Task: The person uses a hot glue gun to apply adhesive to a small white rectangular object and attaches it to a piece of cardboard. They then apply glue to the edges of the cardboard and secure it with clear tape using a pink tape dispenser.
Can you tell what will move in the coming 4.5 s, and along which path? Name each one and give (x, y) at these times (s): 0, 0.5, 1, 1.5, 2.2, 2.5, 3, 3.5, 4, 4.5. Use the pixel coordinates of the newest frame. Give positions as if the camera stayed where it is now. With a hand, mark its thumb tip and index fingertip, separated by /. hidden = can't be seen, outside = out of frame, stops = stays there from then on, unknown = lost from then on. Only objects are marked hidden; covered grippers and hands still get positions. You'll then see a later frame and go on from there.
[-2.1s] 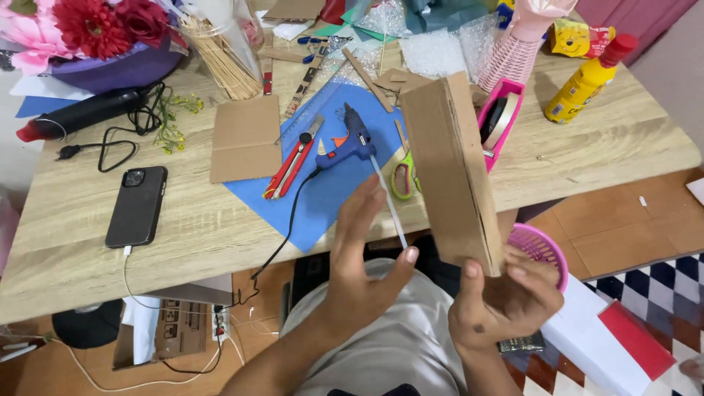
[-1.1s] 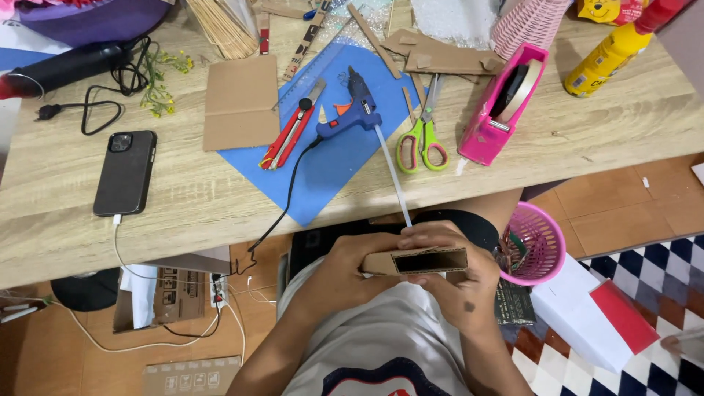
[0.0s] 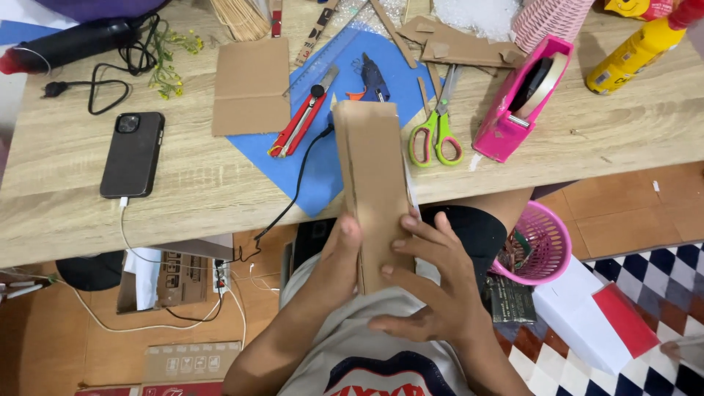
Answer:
narrow brown cardboard box: (375, 192) (385, 193) (414, 174) (444, 165) (395, 148) (427, 172) (437, 122) (465, 132) (468, 133) (461, 124)
strip of clear tape: hidden hidden hidden hidden hidden hidden hidden (546, 108) (545, 144) (521, 156)
left hand: (345, 222)/(401, 205) (342, 211)/(411, 200) (361, 176)/(441, 192) (433, 201)/(448, 142) (439, 214)/(384, 125) (441, 203)/(415, 144) (455, 167)/(496, 112) (485, 179)/(530, 115) (490, 175)/(531, 113) (485, 167)/(516, 118)
right hand: (369, 327)/(385, 271) (386, 301)/(385, 271) (391, 283)/(398, 258) (453, 259)/(456, 243) (446, 235)/(443, 208) (505, 210)/(475, 196) (560, 140)/(547, 127) (561, 92)/(543, 105) (555, 164)/(537, 171) (521, 174)/(506, 180)

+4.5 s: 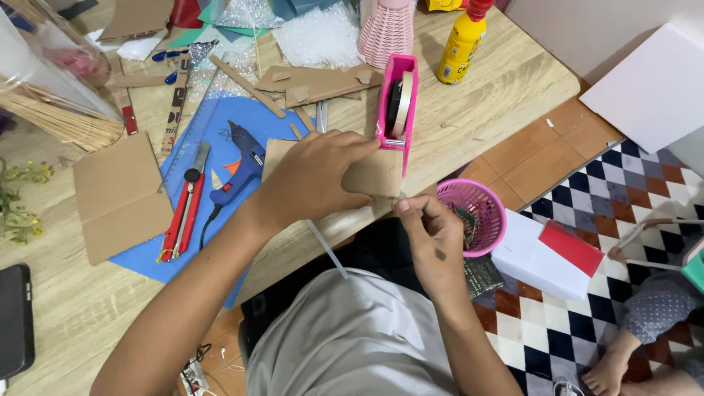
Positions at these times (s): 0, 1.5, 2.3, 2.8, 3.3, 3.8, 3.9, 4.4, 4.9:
left hand: (371, 201)/(381, 146) (374, 204)/(385, 151) (381, 215)/(389, 160) (385, 212)/(389, 159) (384, 209)/(388, 159) (379, 207)/(387, 156) (379, 204)/(387, 155) stops
right hand: (402, 198)/(393, 207) (387, 207)/(393, 203) (446, 180)/(433, 183) (403, 201)/(400, 187) (401, 208)/(403, 202) (407, 218)/(409, 219) (405, 220)/(410, 220) (404, 211)/(407, 221) (399, 209)/(410, 207)

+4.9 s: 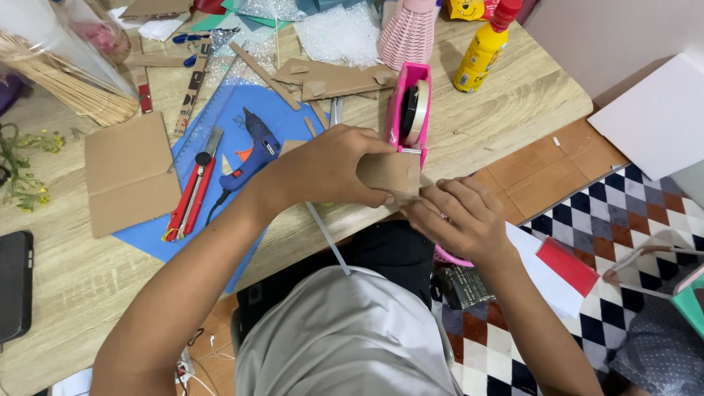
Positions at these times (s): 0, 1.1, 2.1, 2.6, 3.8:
narrow brown cardboard box: (352, 169) (349, 175) (336, 193) (341, 174) (333, 174)
left hand: (388, 197)/(398, 153) (392, 209)/(396, 154) (364, 219)/(383, 188) (369, 173)/(395, 185) (368, 179)/(382, 185)
right hand: (406, 208)/(417, 207) (420, 168)/(421, 138) (414, 162)/(407, 145) (414, 167)/(404, 148) (411, 161)/(403, 148)

